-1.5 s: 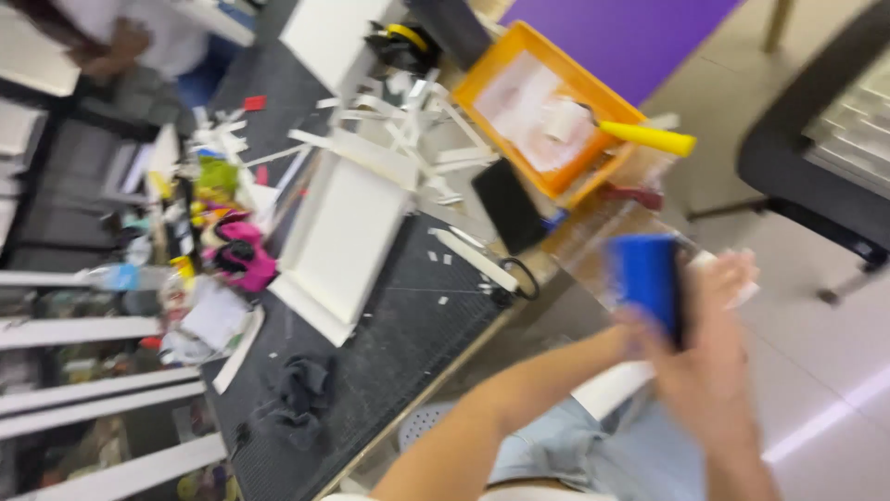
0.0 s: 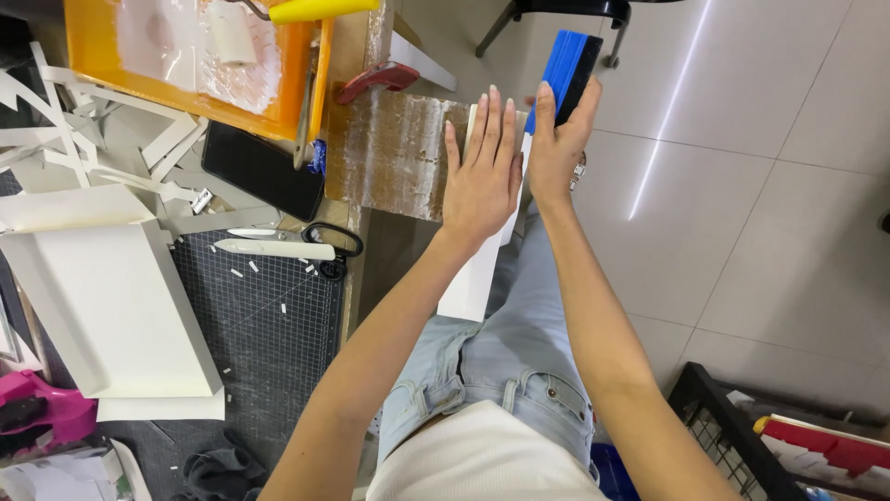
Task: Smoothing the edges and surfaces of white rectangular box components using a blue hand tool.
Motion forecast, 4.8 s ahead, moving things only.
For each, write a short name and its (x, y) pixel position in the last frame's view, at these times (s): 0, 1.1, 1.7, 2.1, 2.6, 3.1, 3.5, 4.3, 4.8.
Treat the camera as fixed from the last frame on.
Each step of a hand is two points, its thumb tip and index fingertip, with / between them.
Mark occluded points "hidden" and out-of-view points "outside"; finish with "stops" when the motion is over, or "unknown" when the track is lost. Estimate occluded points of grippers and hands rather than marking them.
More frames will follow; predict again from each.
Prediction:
blue squeegee with black felt edge: (565, 78) (545, 61) (528, 148) (532, 94) (547, 108) (506, 146) (494, 108) (497, 107) (516, 93)
white shallow rectangular box: (484, 223) (486, 221) (487, 220) (490, 220) (496, 216) (486, 220) (483, 225) (489, 222) (480, 242)
left hand: (518, 152)/(511, 105) (521, 153)/(514, 105) (494, 156)/(485, 108) (494, 160)/(484, 107) (500, 172)/(478, 107) (480, 159)/(462, 102) (515, 157)/(460, 102) (518, 155)/(460, 105) (474, 255)/(383, 242)
right hand: (548, 84)/(560, 73) (534, 70)/(542, 54) (535, 150)/(540, 124) (538, 91)/(542, 75) (548, 93)/(540, 73) (519, 137)/(495, 122) (518, 94)/(478, 96) (500, 104)/(486, 103) (508, 110)/(495, 71)

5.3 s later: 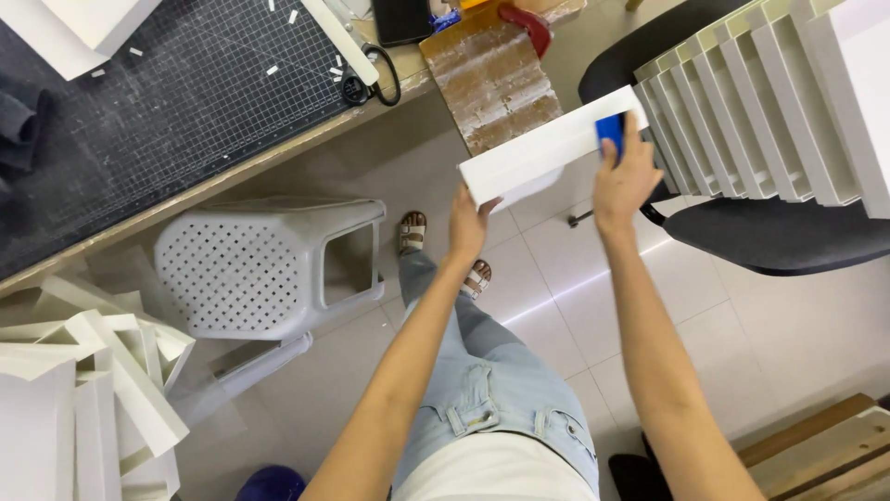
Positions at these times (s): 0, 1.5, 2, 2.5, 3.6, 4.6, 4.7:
blue squeegee with black felt edge: (612, 135) (574, 244) (568, 217) (561, 190) (560, 193) (504, 284) (514, 281)
white shallow rectangular box: (551, 150) hidden (547, 145) (523, 185) (527, 170) stops
right hand: (599, 143)/(621, 116) (567, 234)/(582, 236) unknown

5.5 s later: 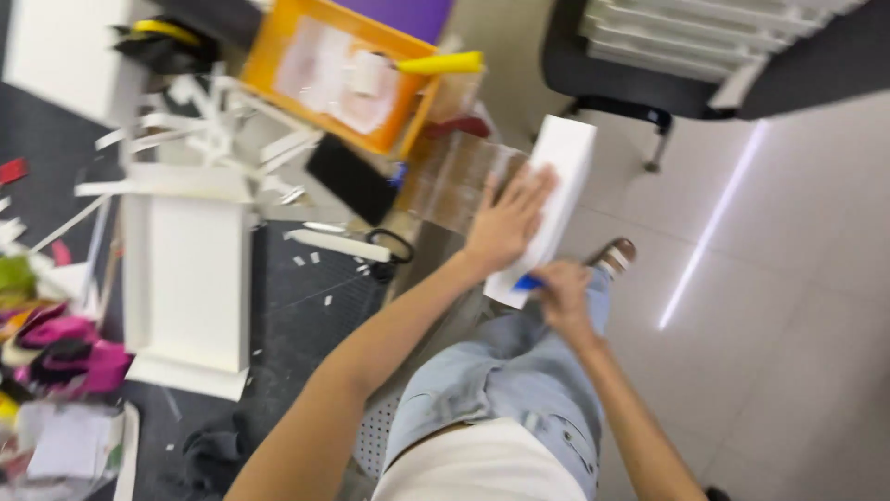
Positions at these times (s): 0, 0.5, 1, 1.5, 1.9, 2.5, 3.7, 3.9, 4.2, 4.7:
blue squeegee with black felt edge: (530, 281) (607, 111) (609, 102) (519, 322) (603, 131) (564, 188) (571, 183) (551, 230) stops
white shallow rectangular box: (540, 212) (545, 214) (541, 214) (538, 212) (536, 212) (536, 212) (557, 171) stops
left hand: (540, 217)/(558, 181) (546, 217)/(561, 180) (542, 215)/(554, 177) (538, 214)/(553, 178) (535, 212)/(549, 177) (533, 214)/(546, 178) (546, 273)/(535, 231) (545, 271)/(520, 223) (545, 272)/(511, 220) (544, 272)/(506, 221)
right hand: (539, 285)/(537, 265) (597, 129)/(622, 99) (603, 111)/(621, 85) (529, 314)/(528, 299) (593, 142)/(598, 112) (566, 201)/(569, 176) (571, 197)/(572, 172) (560, 226)/(557, 208) (556, 232)/(553, 212) (550, 246)/(546, 230)

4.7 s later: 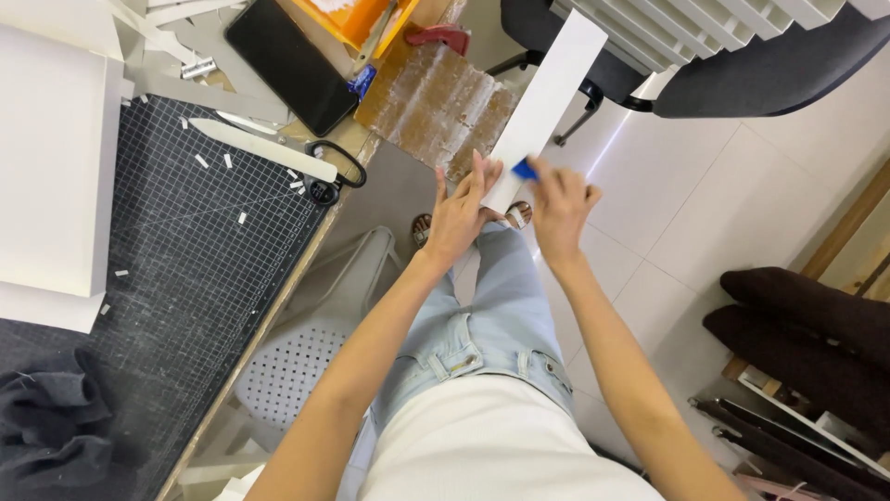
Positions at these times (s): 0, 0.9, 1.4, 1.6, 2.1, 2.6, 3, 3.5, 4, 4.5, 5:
blue squeegee with black felt edge: (527, 170) (507, 207) (531, 185) (549, 130) (522, 132) (483, 186) (503, 160) (523, 148) (506, 206) (554, 110) (561, 99)
white shallow rectangular box: (542, 113) (543, 114) (543, 111) (540, 110) (541, 115) (541, 113) (537, 115) (539, 115) (515, 157) (488, 198) (490, 190)
left hand: (507, 216)/(487, 157) (502, 213)/(484, 157) (506, 214)/(481, 155) (532, 215)/(439, 184) (523, 171)/(470, 170) (527, 182)/(468, 172) (519, 194)/(454, 178) (517, 188)/(454, 178) (502, 226)/(481, 225) (474, 264)/(454, 267) (474, 261)/(452, 269)
right hand: (524, 191)/(524, 174) (507, 207)/(502, 195) (521, 192)/(524, 166) (548, 139)/(544, 111) (521, 137)/(507, 130) (497, 178)/(480, 173) (517, 166)/(502, 140) (533, 159)/(525, 132) (520, 199)/(505, 183) (552, 130)/(538, 108) (555, 123)/(553, 103)

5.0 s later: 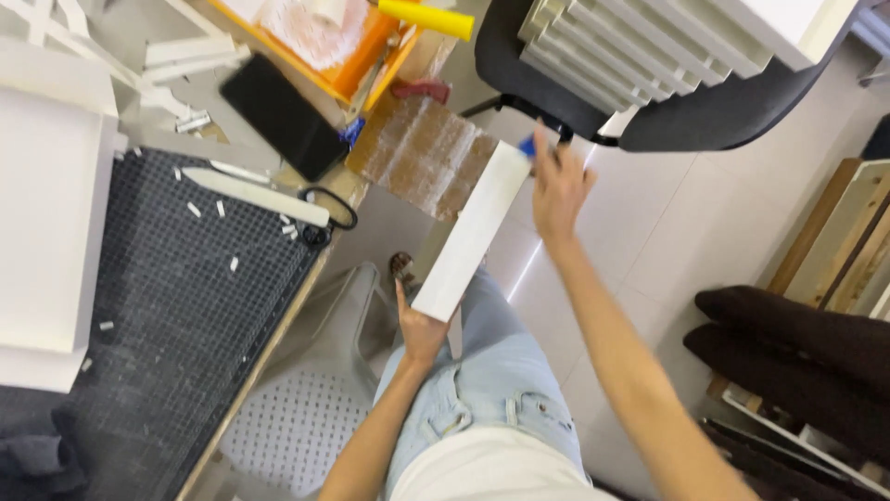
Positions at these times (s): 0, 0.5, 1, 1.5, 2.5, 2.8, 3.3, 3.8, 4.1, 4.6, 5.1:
blue squeegee with black felt edge: (533, 147) (508, 197) (530, 162) (539, 141) (516, 144) (519, 180) (528, 184) (513, 169) (496, 156) (459, 231) (503, 203)
left hand: (459, 298)/(438, 308) (457, 299)/(436, 305) (454, 299)/(432, 295) (449, 321)/(406, 278) (509, 160)/(527, 121) (513, 187)/(537, 162) (520, 181)/(550, 165) (507, 185)/(518, 150) (496, 171)/(493, 133) (463, 245)/(458, 206) (471, 277)/(427, 249)
right hand: (528, 169)/(525, 151) (519, 200)/(504, 179) (538, 171)/(526, 148) (536, 157)/(537, 125) (498, 215)/(516, 189) (497, 212)/(513, 189) (493, 216)/(509, 192) (491, 214)/(511, 191) (491, 216)/(513, 190) (496, 214)/(515, 190) (480, 200)/(465, 206)

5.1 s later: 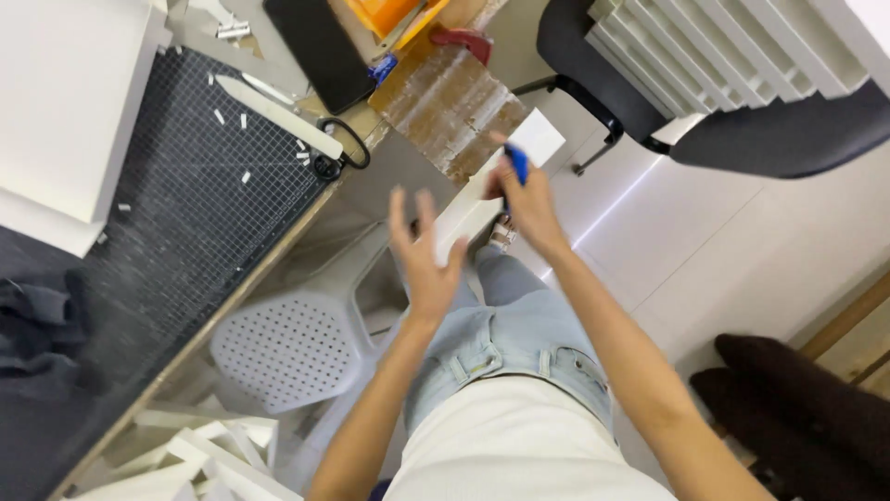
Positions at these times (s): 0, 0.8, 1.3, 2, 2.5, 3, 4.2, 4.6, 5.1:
blue squeegee with black felt edge: (516, 164) (498, 168) (560, 115) (541, 153) (499, 184) (491, 193) (596, 104) (536, 247) (522, 231)
white shallow rectangular box: (487, 191) (543, 132) (542, 133) (543, 136) (548, 134) (550, 135) (492, 191) (535, 152) (535, 151)
left hand: (467, 235)/(428, 195) (524, 190)/(462, 178) (513, 203)/(478, 181) (503, 212)/(479, 195) (494, 222)/(485, 201) (496, 219)/(488, 209) (460, 260)/(452, 248) (500, 252)/(468, 233) (541, 162)/(589, 135)
right hand: (491, 154)/(477, 160) (496, 181)/(477, 170) (545, 135)/(547, 120) (524, 170)/(533, 145) (495, 197)/(492, 174) (498, 196)/(490, 173) (594, 115)/(615, 83) (536, 237)/(537, 237) (513, 228)/(516, 228)

